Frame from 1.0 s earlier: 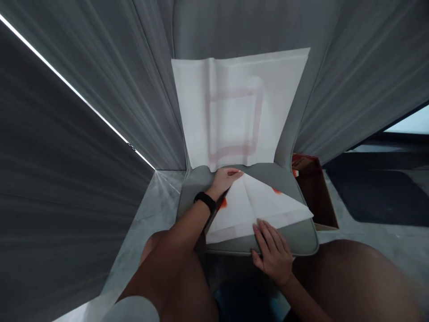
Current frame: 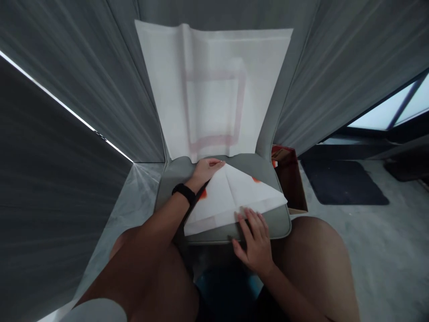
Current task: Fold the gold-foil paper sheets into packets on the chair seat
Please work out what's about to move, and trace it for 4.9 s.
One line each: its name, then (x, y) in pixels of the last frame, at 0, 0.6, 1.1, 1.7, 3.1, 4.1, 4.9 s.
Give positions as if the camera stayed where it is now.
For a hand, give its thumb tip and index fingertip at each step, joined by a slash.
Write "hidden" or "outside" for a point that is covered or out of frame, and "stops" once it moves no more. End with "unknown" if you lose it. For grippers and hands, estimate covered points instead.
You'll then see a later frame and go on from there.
right hand: (236, 236)/(241, 215) (229, 217)/(231, 196) (229, 218)/(228, 198) (230, 217)/(229, 198) (239, 216)/(233, 199) (290, 201)/(286, 199) (231, 233)/(228, 221)

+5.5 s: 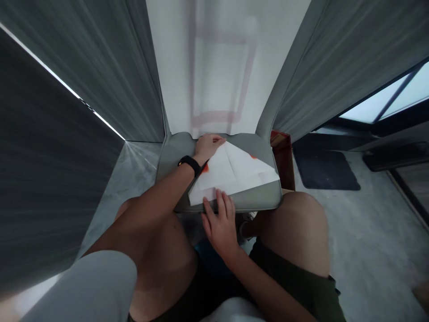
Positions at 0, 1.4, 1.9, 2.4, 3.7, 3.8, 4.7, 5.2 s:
folded white triangular paper with orange marks: (232, 171) (233, 172) (231, 171) (233, 169) (214, 176) (211, 174) stops
left hand: (225, 140)/(224, 142) (225, 138)/(224, 140) (224, 138)/(224, 142) (224, 135)/(223, 140) (181, 162)/(185, 163) (174, 164)/(178, 164) (215, 217)/(219, 209) (217, 207)/(213, 207)
right hand: (203, 214)/(204, 199) (185, 208)/(189, 189) (185, 206)/(187, 190) (183, 205)/(187, 188) (232, 229)/(230, 208) (230, 225)/(224, 208) (230, 214)/(224, 212) (227, 199)/(226, 203)

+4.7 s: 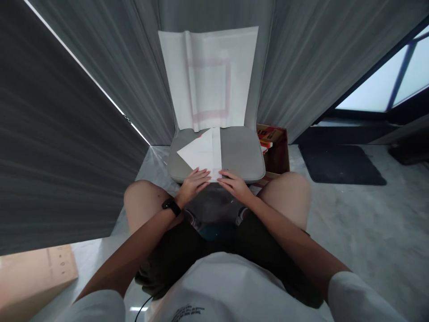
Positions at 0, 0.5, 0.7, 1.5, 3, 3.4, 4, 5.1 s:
left hand: (209, 184)/(212, 179) (209, 176)/(208, 178) (209, 182)/(210, 179) (207, 186)/(214, 182) (210, 170)/(207, 176) (209, 170)/(207, 173) stops
right hand: (221, 182)/(216, 182) (219, 173)/(220, 178) (220, 175)/(219, 178) (222, 185)/(211, 180) (221, 172)/(222, 178) (221, 171)/(224, 174) (220, 171)/(224, 173) (220, 173)/(232, 163)

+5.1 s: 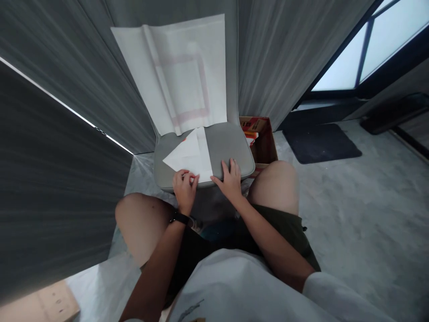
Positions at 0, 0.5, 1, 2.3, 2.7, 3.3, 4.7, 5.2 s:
folded white triangular paper with orange marks: (192, 157) (192, 156) (191, 157) (188, 160) (190, 165) (206, 163) (220, 153) (220, 151)
left hand: (197, 175)/(194, 178) (210, 195)/(210, 179) (197, 196)/(199, 180) (185, 177)/(192, 192) (183, 181)/(185, 185) (185, 146)/(187, 144) (202, 184)/(209, 181) (204, 181)/(206, 180)
right hand: (211, 174)/(221, 162) (211, 175)/(221, 162) (210, 174)/(220, 162) (232, 206)/(226, 206) (236, 197)/(229, 197) (234, 193)/(229, 192) (219, 182)/(214, 182) (217, 177)/(216, 178)

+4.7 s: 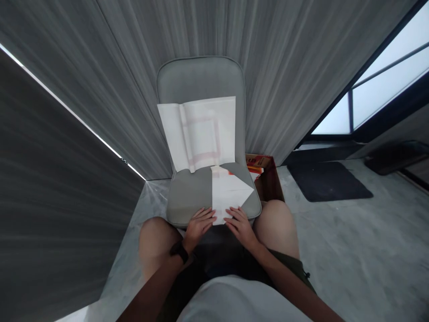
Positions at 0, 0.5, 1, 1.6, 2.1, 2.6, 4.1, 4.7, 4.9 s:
left hand: (211, 222)/(217, 220) (213, 219)/(214, 218) (213, 222)/(215, 222) (212, 213)/(212, 218) (211, 213)/(208, 219) (211, 213)/(207, 213) (209, 213)/(206, 213) (214, 214)/(208, 202) (214, 214)/(208, 202)
right hand: (227, 222)/(222, 220) (226, 216)/(224, 217) (225, 220)/(224, 222) (224, 211)/(225, 216) (224, 211)/(225, 216) (224, 212)/(225, 215) (223, 211)/(223, 211) stops

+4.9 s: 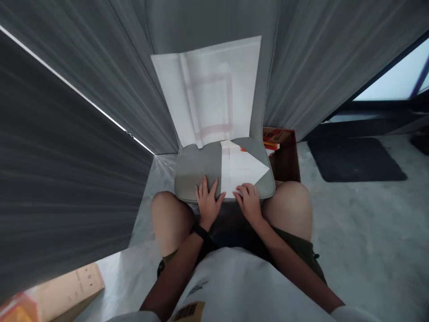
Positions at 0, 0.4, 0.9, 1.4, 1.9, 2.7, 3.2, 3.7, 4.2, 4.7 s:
folded white triangular paper with orange marks: (241, 168) (240, 168) (240, 170) (241, 168) (240, 170) (240, 170) (242, 169) (241, 171) (245, 176) (249, 179)
left hand: (223, 192)/(217, 180) (224, 192)/(217, 180) (221, 190)/(216, 180) (224, 187)/(215, 178) (221, 188)/(214, 179) (215, 190)/(201, 177) (199, 215)/(196, 206) (206, 193)/(205, 188) (210, 174)/(206, 154) (213, 181)/(222, 170)
right hand: (234, 192)/(234, 189) (230, 194)/(236, 181) (237, 194)/(256, 177) (237, 194)/(256, 176) (236, 195)/(253, 177) (241, 194)/(253, 177) (228, 200)/(230, 183) (234, 200)/(230, 202) (266, 205)/(260, 206) (274, 194)/(271, 197)

